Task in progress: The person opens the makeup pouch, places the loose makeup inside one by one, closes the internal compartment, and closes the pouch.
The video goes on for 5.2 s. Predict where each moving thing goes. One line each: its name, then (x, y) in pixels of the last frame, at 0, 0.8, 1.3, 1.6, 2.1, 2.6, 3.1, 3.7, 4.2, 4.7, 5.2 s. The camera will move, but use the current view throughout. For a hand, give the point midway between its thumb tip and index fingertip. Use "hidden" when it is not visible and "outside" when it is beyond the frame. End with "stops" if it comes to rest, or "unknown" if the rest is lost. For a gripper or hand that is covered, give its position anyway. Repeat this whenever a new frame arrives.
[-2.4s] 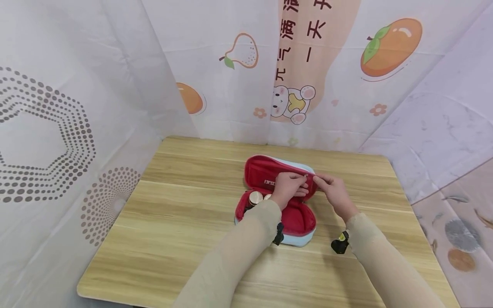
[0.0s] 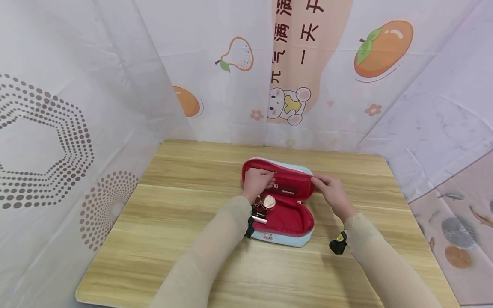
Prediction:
left hand: (273, 174) (260, 172) (251, 170) (247, 170) (243, 170) (242, 170) (244, 169) (245, 168) (239, 164) (236, 166) (231, 180)
right hand: (310, 179) (310, 178) (311, 179) (311, 178) (311, 179) (311, 180) (311, 184) (310, 186) (309, 179) (311, 183) (314, 198)

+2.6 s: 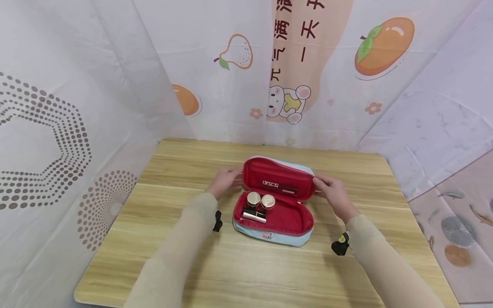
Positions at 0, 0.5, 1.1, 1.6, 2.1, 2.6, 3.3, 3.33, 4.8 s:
left hand: (241, 169) (243, 168) (244, 168) (238, 163) (235, 165) (231, 179) (232, 200) (232, 200) (288, 206)
right hand: (311, 179) (311, 183) (309, 185) (309, 178) (311, 182) (314, 198) (313, 215) (312, 215) (302, 193)

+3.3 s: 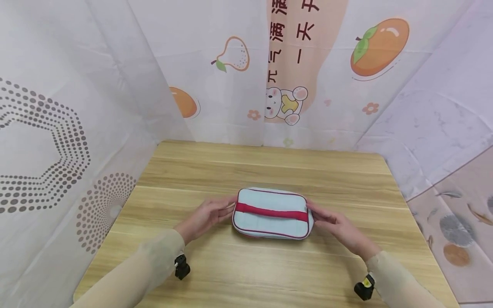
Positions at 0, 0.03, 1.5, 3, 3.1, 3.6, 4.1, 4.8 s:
left hand: (230, 202) (230, 202) (286, 207) (283, 213) (284, 209) (279, 202) (272, 196) (270, 192)
right hand: (310, 215) (310, 215) (300, 193) (302, 203) (302, 202) (302, 200) (309, 203) (310, 217)

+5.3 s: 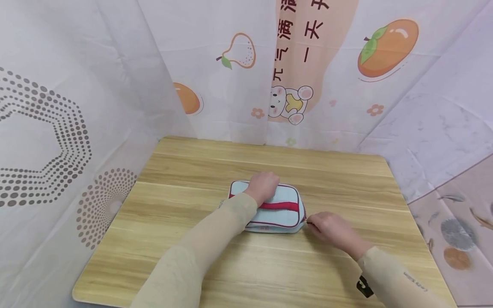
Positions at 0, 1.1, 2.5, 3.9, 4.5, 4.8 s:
light blue makeup pouch with red trim: (265, 206) (261, 206) (256, 208) (248, 213) stops
left hand: (273, 191) (269, 188) (286, 208) (271, 186) (263, 179) (257, 178)
right hand: (308, 228) (291, 240) (295, 235) (283, 227) (279, 227) (278, 232)

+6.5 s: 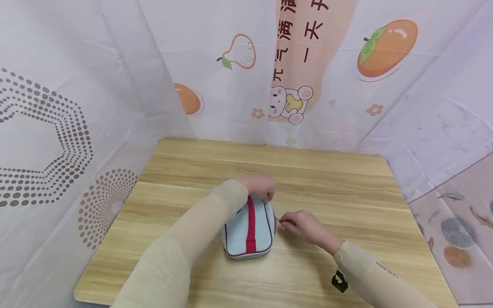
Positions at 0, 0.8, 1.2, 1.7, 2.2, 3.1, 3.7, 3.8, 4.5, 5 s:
light blue makeup pouch with red trim: (249, 220) (245, 220) (243, 214) (245, 209) (246, 206) (243, 206) stops
left hand: (265, 204) (253, 194) (240, 185) (237, 179) (251, 185) (270, 193) (269, 188) (269, 188) (269, 187) (244, 192)
right hand: (281, 226) (282, 227) (284, 230) (287, 225) (290, 213) (287, 214) (282, 224) (281, 227) (280, 228) (292, 206)

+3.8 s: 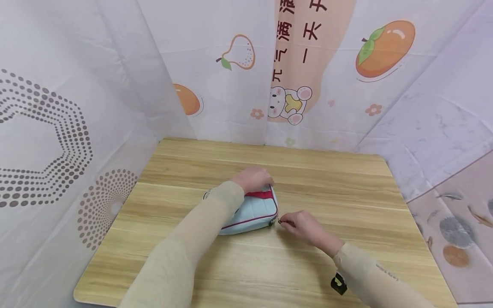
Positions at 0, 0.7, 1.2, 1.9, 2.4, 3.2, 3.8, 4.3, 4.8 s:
light blue makeup pouch with red trim: (241, 209) (241, 209) (240, 208) (240, 208) (241, 207) (254, 199) (266, 201) stops
left hand: (268, 188) (269, 188) (243, 192) (196, 225) (213, 235) (220, 192) (246, 183) (239, 202) (241, 232)
right hand: (280, 226) (280, 228) (292, 206) (279, 184) (267, 188) (283, 204) (281, 226) (291, 218) (293, 180)

